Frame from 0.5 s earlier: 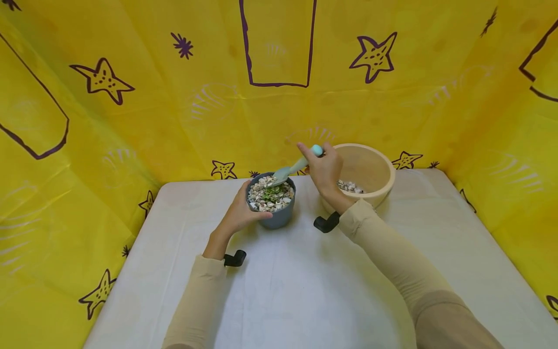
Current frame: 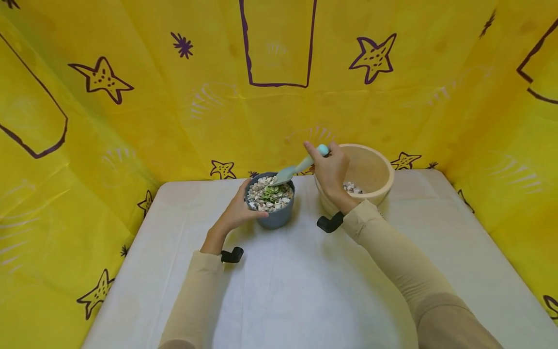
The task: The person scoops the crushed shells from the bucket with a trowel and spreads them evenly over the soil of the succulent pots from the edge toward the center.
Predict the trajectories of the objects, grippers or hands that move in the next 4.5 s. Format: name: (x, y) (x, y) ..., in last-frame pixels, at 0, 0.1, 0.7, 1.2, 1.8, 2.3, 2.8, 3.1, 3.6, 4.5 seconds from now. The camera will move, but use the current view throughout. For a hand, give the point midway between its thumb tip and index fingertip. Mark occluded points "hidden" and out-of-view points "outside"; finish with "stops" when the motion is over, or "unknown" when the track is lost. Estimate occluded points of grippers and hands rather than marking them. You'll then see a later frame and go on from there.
light blue trowel: (300, 167) (300, 167) (306, 166) (298, 167) (286, 169) (303, 163) (303, 163) (310, 159) (327, 149) (354, 144)
right hand: (310, 149) (310, 149) (317, 148) (310, 148) (293, 156) (313, 146) (314, 141) (324, 135) (345, 121) (377, 115)

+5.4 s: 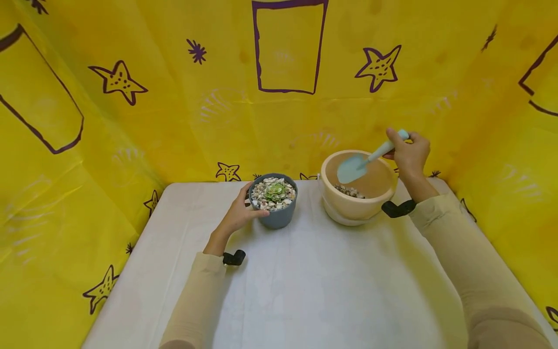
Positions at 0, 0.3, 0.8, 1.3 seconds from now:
light blue trowel: (371, 157) (368, 164) (363, 172) (360, 176)
right hand: (390, 131) (383, 140) (375, 149) (369, 156)

